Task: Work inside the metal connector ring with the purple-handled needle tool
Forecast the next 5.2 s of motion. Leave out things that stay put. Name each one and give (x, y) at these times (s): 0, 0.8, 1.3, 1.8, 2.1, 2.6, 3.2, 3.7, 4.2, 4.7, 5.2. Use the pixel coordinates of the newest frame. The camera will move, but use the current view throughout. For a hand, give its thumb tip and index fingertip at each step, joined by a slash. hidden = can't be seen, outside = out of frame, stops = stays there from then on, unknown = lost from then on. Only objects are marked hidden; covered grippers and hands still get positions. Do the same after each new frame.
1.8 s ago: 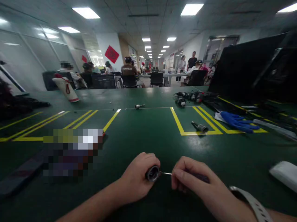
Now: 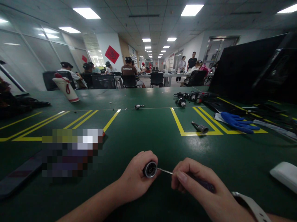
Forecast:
purple-handled needle tool: (187, 178) (174, 185) (186, 149) (194, 129) (188, 133) (169, 155) (169, 157) (173, 160) (187, 173) (179, 181) (178, 168)
metal connector ring with stem: (150, 170) (167, 191) (177, 143) (190, 129) (184, 124) (173, 115) stops
metal connector ring with stem: (139, 107) (139, 107) (139, 107) (139, 107) (139, 107) (139, 107) (142, 105) (156, 149) (153, 162) (152, 165) (150, 163)
left hand: (157, 170)/(154, 171) (165, 197)/(177, 171) (151, 161)/(152, 142) (154, 165)/(159, 148) (154, 155)/(156, 140) (140, 110)/(134, 103) (141, 110)/(141, 106) (151, 156)/(153, 147) (157, 164)/(157, 162) (157, 167)/(154, 168) (155, 165)/(152, 167)
right hand: (176, 171)/(175, 187) (167, 201)/(165, 201) (184, 154)/(176, 151) (192, 134)/(190, 132) (185, 141)/(182, 136) (174, 162)/(168, 164) (173, 163)/(166, 163) (172, 164)/(168, 165) (185, 176)/(180, 183) (172, 183)/(172, 192) (170, 165)/(168, 177)

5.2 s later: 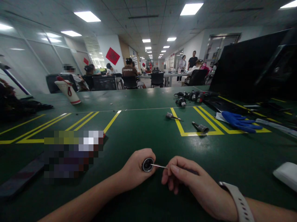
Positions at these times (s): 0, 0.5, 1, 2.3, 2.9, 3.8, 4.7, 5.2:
purple-handled needle tool: (176, 169) (176, 171) (177, 177) (177, 173) (177, 178) (176, 177) (179, 185) (178, 174)
metal connector ring with stem: (148, 165) (147, 165) (148, 167) (148, 165) (147, 167) (147, 169) (149, 172) (150, 174)
left hand: (155, 166)/(152, 168) (154, 166)/(151, 168) (156, 165)/(151, 169) (155, 163)/(151, 168) (157, 168)/(152, 171) (154, 170)/(152, 173) (155, 174)/(154, 172) (156, 176)/(155, 176)
right hand: (169, 166)/(167, 179) (168, 168)/(165, 180) (166, 177)/(164, 185) (168, 171)/(164, 182) (169, 178)/(167, 187) (166, 177)/(163, 184) (167, 184)/(165, 194) (170, 168)/(168, 183)

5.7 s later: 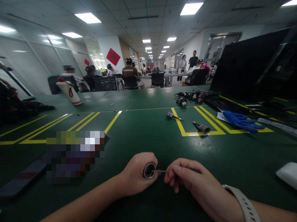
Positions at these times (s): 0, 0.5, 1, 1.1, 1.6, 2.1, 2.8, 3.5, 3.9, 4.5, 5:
purple-handled needle tool: (176, 171) (177, 175) (177, 172) (179, 173) (179, 175) (179, 179) (186, 187) (183, 169) (182, 168) (183, 157) (211, 205)
metal connector ring with stem: (149, 171) (149, 171) (147, 167) (147, 167) (146, 166) (146, 165) (149, 167) (156, 187) (157, 192) (158, 200) (164, 180)
left hand: (157, 172)/(153, 172) (157, 172)/(153, 172) (157, 168)/(151, 170) (158, 168)/(151, 170) (161, 172)/(151, 169) (162, 174)/(151, 168) (165, 186)/(153, 170) (187, 220)/(178, 214) unknown
right hand: (171, 165)/(167, 178) (169, 170)/(165, 182) (170, 167)/(165, 177) (170, 168)/(166, 178) (174, 174)/(172, 188) (175, 180)/(173, 193) (179, 183)/(183, 202) (175, 166)/(182, 179) (175, 165)/(179, 178) (176, 157)/(173, 157) (190, 185)/(205, 209)

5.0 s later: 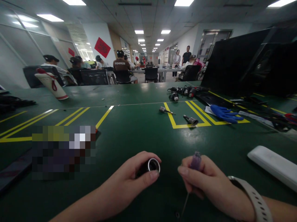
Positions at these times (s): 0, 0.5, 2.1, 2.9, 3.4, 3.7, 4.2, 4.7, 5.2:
purple-handled needle tool: (191, 182) (193, 192) hidden (184, 204) (191, 194) (191, 196) (215, 200) (191, 199) (182, 171)
metal connector ring with stem: (153, 166) (155, 168) (154, 179) (155, 179) (155, 180) (155, 181) (152, 177) (151, 176) (153, 172)
left hand: (159, 172)/(163, 167) (163, 172)/(166, 165) (158, 177)/(161, 168) (158, 179)/(162, 168) (159, 179)/(163, 167) (157, 183)/(161, 170) (156, 176)/(160, 170) (159, 170)/(161, 166) (157, 173)/(159, 159)
right hand: (174, 167)/(187, 186) (177, 195)/(192, 208) unknown

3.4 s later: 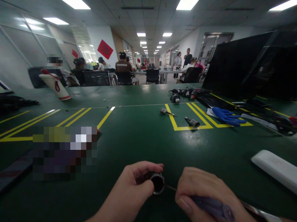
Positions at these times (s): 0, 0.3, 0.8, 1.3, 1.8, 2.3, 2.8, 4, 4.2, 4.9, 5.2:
purple-handled needle tool: (195, 199) (195, 202) (221, 206) (194, 205) (185, 174) (183, 204) (219, 215) (191, 182) (188, 172) (193, 201) (186, 204)
metal connector ring with stem: (156, 183) (157, 184) (154, 180) (153, 179) (155, 175) (156, 176) (155, 180) (157, 177) stops
left hand: (161, 183)/(165, 170) (159, 187)/(163, 173) (158, 179)/(162, 173) (161, 173)/(163, 169) (159, 176)/(161, 162) (163, 178)/(163, 164) (159, 178)/(162, 170) (162, 178)/(164, 170) (161, 180)/(162, 166) (161, 173)/(161, 162) (160, 174)/(163, 164)
right hand: (178, 198)/(181, 217) (177, 201)/(180, 220) (193, 202)/outside (179, 209)/outside (180, 159)/(187, 178) (178, 213)/(176, 218) (194, 212)/outside (178, 188)/(186, 201) (173, 173)/(182, 187) (182, 202)/(178, 209) (177, 210)/(174, 211)

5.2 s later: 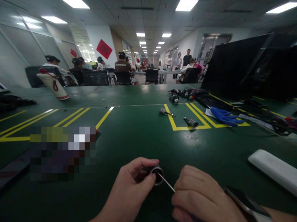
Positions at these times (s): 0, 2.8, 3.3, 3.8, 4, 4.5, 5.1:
purple-handled needle tool: (183, 203) hidden hidden hidden (181, 194) (164, 129) (163, 127)
metal connector ring with stem: (156, 175) (155, 175) (156, 175) (149, 162) (136, 133) (137, 120) (143, 125)
left hand: (158, 173)/(161, 164) (157, 173)/(160, 166) (158, 173)/(160, 166) (151, 158)/(153, 154) (142, 136)/(138, 127) (140, 122)/(139, 117) (150, 127)/(147, 125)

